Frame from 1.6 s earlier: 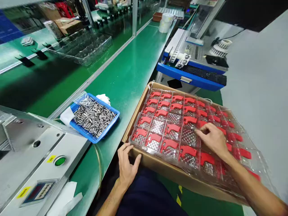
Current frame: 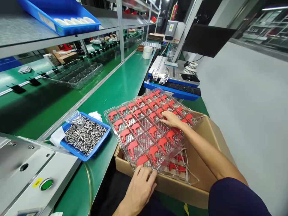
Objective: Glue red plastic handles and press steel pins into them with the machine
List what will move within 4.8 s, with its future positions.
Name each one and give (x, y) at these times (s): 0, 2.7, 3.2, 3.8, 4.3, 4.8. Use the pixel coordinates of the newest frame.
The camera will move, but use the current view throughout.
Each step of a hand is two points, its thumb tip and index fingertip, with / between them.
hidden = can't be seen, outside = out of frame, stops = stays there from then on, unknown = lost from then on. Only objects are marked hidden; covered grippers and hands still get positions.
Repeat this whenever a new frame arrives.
clear plastic tray of red handles: (151, 126) (61, 191) stops
left hand: (152, 178)/(156, 171) outside outside outside outside outside
right hand: (161, 119)/(163, 119) outside (78, 138)/(76, 140) (62, 137)/(68, 137) unknown

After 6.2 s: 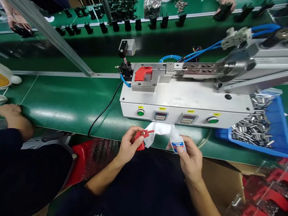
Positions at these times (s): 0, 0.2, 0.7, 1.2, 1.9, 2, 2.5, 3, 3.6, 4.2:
red plastic handle: (140, 138) (144, 139) (146, 139) (146, 138) (145, 138) (145, 138) (145, 138) (146, 134) (143, 86) (160, 98)
white glue bottle: (177, 142) (181, 148) (178, 149) (178, 148) (177, 148) (177, 148) (177, 148) (179, 141) (177, 138) (176, 138)
left hand: (144, 134)/(143, 131) (148, 137)/(145, 132) (150, 137)/(147, 133) (150, 137)/(147, 132) (150, 136)/(147, 132) (150, 136)/(147, 132) (150, 136)/(147, 132) (149, 132)/(148, 128) (144, 85)/(146, 76) (160, 97)/(163, 92)
right hand: (177, 144)/(172, 140) (179, 147)/(174, 146) (175, 146)/(175, 153) (174, 144)/(176, 152) (174, 143)/(174, 150) (173, 143)/(175, 150) (174, 143)/(173, 150) (176, 141)/(176, 136) (176, 141)/(176, 134) (176, 141)/(176, 134)

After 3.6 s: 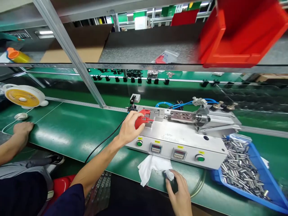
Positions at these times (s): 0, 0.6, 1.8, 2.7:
red plastic handle: (140, 122) (153, 132) (159, 132) (168, 133)
red plastic handle: (144, 112) (144, 112) (94, 128) (83, 137)
left hand: (142, 122)/(144, 116) (152, 132)/(154, 128) (96, 128)/(95, 129) (162, 131)/(165, 130)

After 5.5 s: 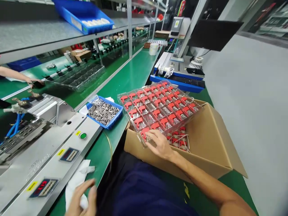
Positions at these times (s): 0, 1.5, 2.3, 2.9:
clear plastic tray of red handles: (160, 108) (155, 104) (159, 97) (161, 101)
left hand: (104, 177)/(103, 172) (135, 133)/(144, 137) (137, 127)/(143, 130) (139, 134)/(142, 137)
right hand: (147, 139)/(144, 132) (146, 137)/(142, 128) (149, 123)/(148, 115) (146, 128)/(146, 119)

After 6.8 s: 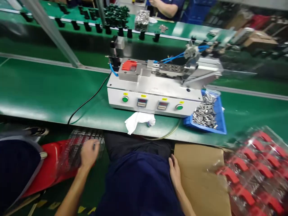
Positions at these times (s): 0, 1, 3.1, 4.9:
red plastic handle: (129, 65) (129, 65) (129, 65) (150, 71)
left hand: (97, 142)/(99, 140) (105, 87)/(103, 90) (115, 94)/(119, 95) (139, 81)/(140, 82)
right hand: (166, 153)/(168, 151) (196, 137)/(188, 140) (200, 119)/(199, 125) unknown

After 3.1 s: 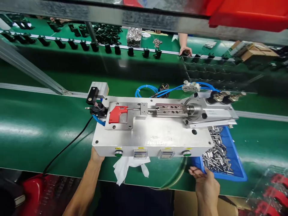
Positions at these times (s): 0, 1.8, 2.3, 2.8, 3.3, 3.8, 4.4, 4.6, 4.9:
red plastic handle: (117, 113) (99, 203) (24, 133) (26, 151) (26, 151) (26, 151) (26, 151) (26, 151) hidden
red plastic handle: hidden hidden hidden outside (122, 177) (128, 178) (128, 181) stops
white glue bottle: (145, 171) (145, 171) (145, 171) (145, 171) (145, 171) (172, 177) (174, 185) stops
left hand: (94, 135)/(102, 130) (98, 172)/(102, 169) (40, 127)/(35, 123) (134, 182)/(136, 161) (122, 173)/(123, 171) (128, 176)/(125, 172) (129, 181)/(124, 178) stops

